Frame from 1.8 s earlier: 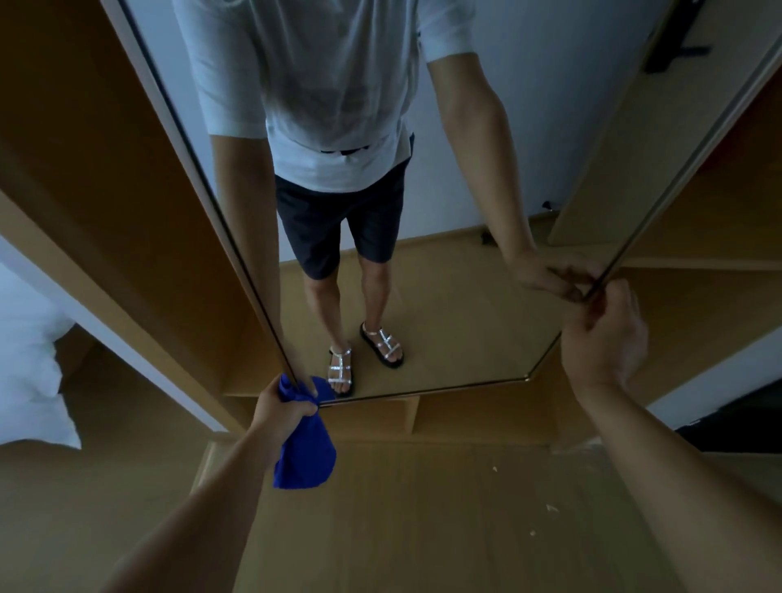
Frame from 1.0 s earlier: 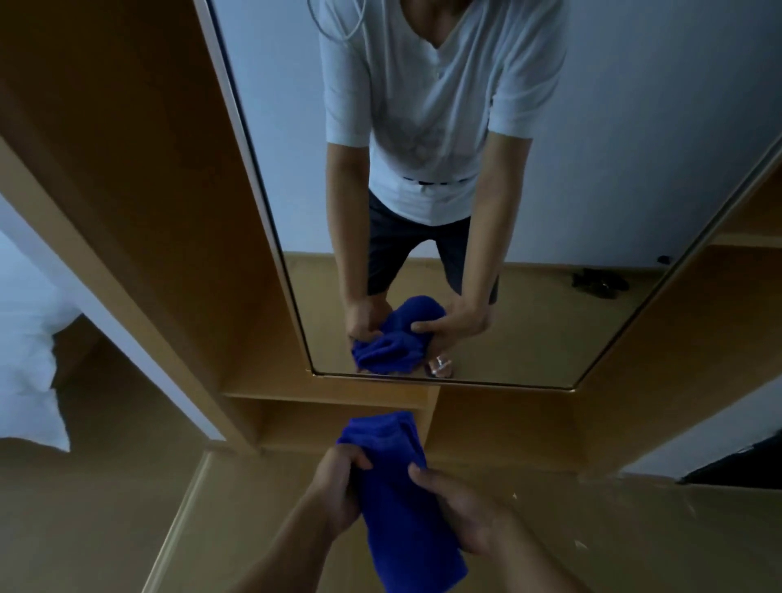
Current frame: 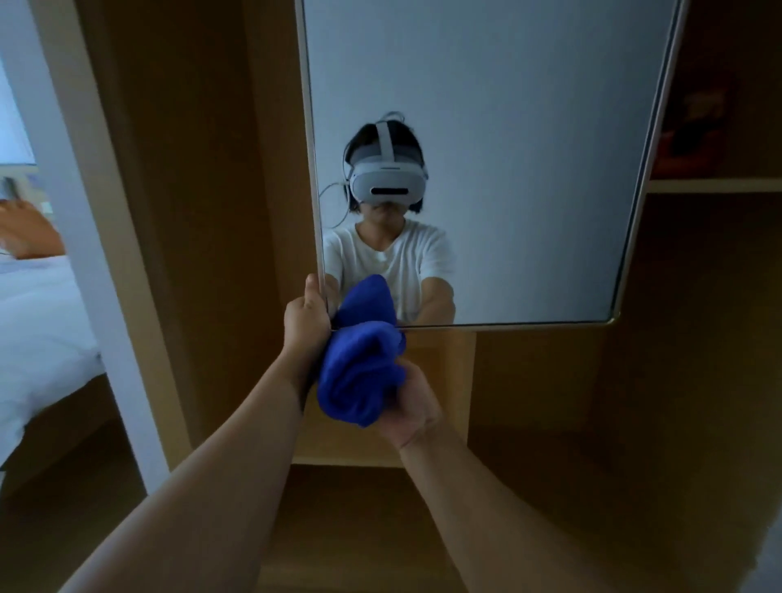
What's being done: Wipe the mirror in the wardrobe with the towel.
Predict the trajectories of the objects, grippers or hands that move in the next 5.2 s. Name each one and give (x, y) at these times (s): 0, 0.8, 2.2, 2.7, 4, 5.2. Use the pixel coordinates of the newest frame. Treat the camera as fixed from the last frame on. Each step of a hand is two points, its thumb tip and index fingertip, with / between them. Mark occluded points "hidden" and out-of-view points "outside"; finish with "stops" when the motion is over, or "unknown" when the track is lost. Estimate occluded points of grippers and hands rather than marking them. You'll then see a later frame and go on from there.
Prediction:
blue towel: (360, 370) (419, 339) (506, 337) (561, 336) (612, 321) (628, 352)
tall framed mirror: (483, 159) (479, 123) (450, 113) (447, 125) (441, 124) (456, 123)
left hand: (310, 273)/(334, 304) (303, 277)/(337, 303) (299, 282)/(318, 296) (299, 283)/(318, 295) stops
right hand: (372, 350)/(346, 347) (424, 333)/(423, 333) (518, 321)/(520, 322) (580, 328)/(575, 318) (609, 278)/(609, 275) (584, 384)/(611, 331)

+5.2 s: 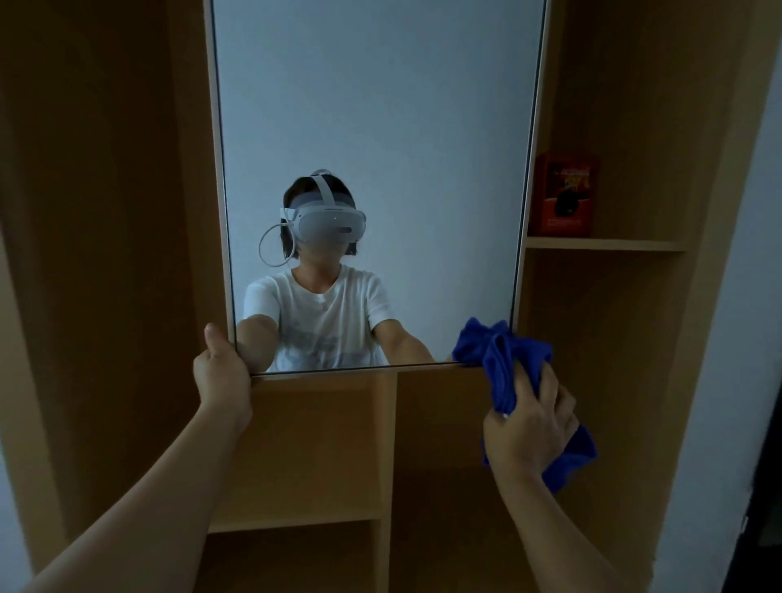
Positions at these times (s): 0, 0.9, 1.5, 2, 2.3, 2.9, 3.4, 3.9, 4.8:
blue towel: (523, 385) (316, 392) (294, 310) (299, 376) (306, 387) (383, 385) (417, 385) (478, 378) (461, 366)
tall framed mirror: (376, 177) (384, 181) (391, 175) (393, 172) (392, 179) (383, 182) (378, 180) (373, 174) (371, 167)
left hand: (208, 326)/(236, 335) (216, 318)/(251, 348) (204, 330)/(261, 339) (216, 339)/(259, 353) (217, 329)/(267, 348) (215, 327)/(233, 342) (222, 325)/(237, 340) (227, 322)/(247, 333) (253, 341)/(272, 342)
right hand: (489, 418)/(509, 367) (278, 426)/(277, 391) (264, 316)/(253, 285) (268, 403)/(258, 381) (266, 412)/(262, 389) (358, 419)/(350, 387) (387, 410)/(387, 377) (457, 401)/(454, 366) (434, 376)/(439, 349)

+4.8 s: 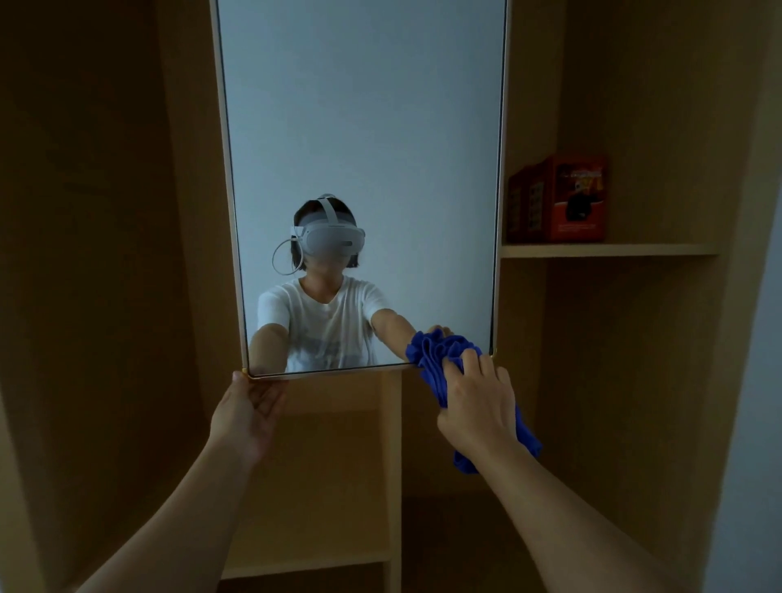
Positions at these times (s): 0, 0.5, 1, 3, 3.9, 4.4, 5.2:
blue towel: (470, 391) (515, 378) (504, 353) outside outside outside outside
tall framed mirror: (364, 177) (363, 180) (361, 178) outside outside outside outside
left hand: (241, 371)/(262, 371) (244, 364)/(266, 364) (248, 362)/(261, 358) outside outside outside outside
right hand: (441, 404)/(446, 372) (486, 384)/(489, 353) (477, 348)/(485, 318) outside outside outside outside

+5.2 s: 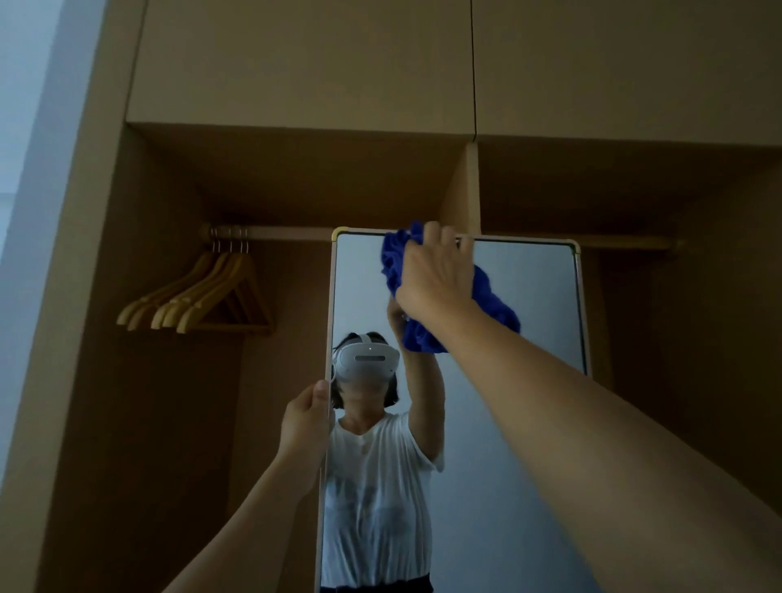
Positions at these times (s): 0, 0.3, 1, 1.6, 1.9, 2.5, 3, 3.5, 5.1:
blue towel: (442, 287) (396, 283) (392, 383) (389, 528) outside outside outside outside (429, 297)
tall framed mirror: (462, 434) (459, 429) (465, 468) (466, 502) (464, 525) (465, 584) (475, 590) (465, 521) hidden
left hand: (322, 380)/(335, 406) (322, 379)/(339, 401) (311, 414)/(328, 431) (301, 487)/(319, 504) (304, 507)/(331, 533) (316, 508)/(326, 532) (314, 511)/(321, 544) (312, 521)/(325, 573) unknown
right hand: (397, 284)/(410, 260) (356, 275)/(365, 256) (347, 380)/(342, 355) (349, 531)/(340, 504) outside outside outside outside/(370, 582) (411, 290)/(397, 242)

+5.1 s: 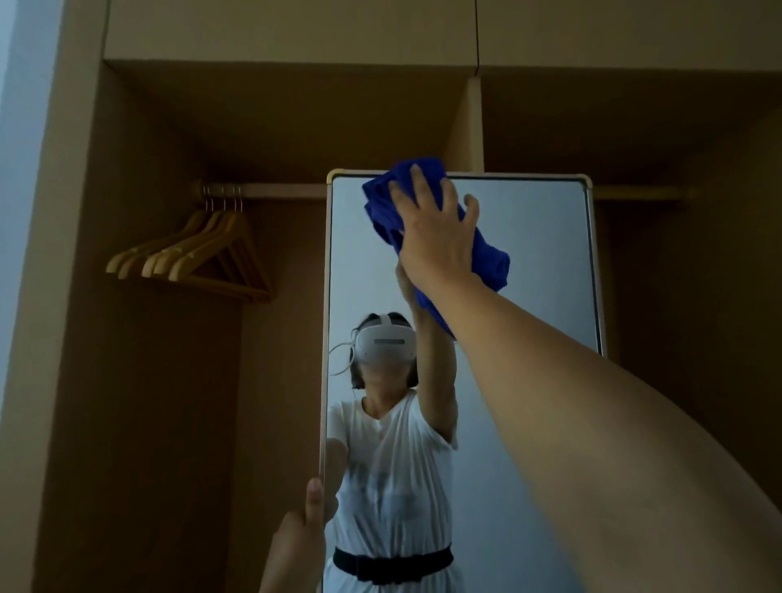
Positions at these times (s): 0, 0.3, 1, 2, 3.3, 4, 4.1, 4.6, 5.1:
blue towel: (430, 238) (480, 275) (451, 513) outside outside outside outside outside outside
tall framed mirror: hidden (464, 425) (458, 453) (464, 501) outside outside outside outside (453, 560)
right hand: (411, 232)/(395, 179) (448, 266)/(453, 217) (432, 558)/(395, 505) outside/(379, 587) outside outside outside outside outside

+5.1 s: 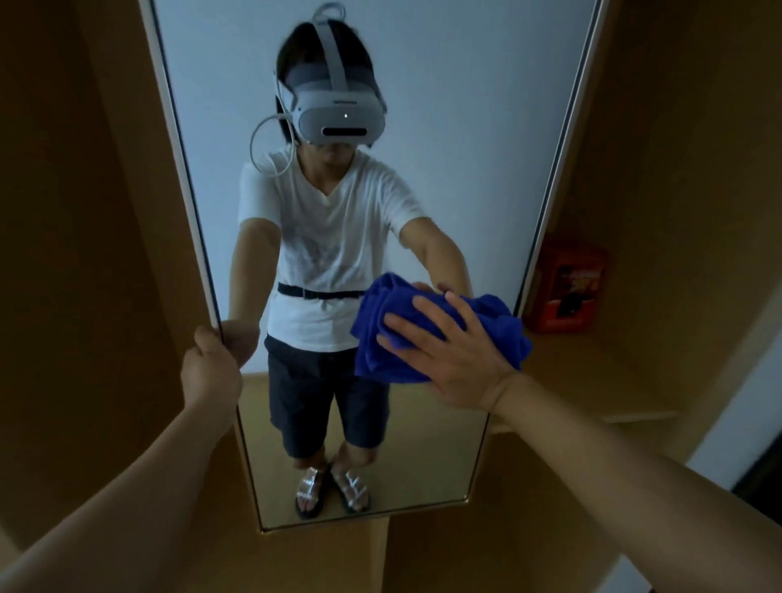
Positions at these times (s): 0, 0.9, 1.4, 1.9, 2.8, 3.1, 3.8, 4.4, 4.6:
blue towel: (437, 333) (559, 108) (559, 200) outside outside outside outside outside outside
tall framed mirror: (373, 238) (375, 77) (380, 34) outside outside outside outside outside outside
left hand: (196, 330)/(207, 341) (164, 154)/(218, 188) unknown
right hand: (414, 354)/(382, 321) (590, 21)/(585, 18) (555, 129)/(541, 156) outside outside outside unknown

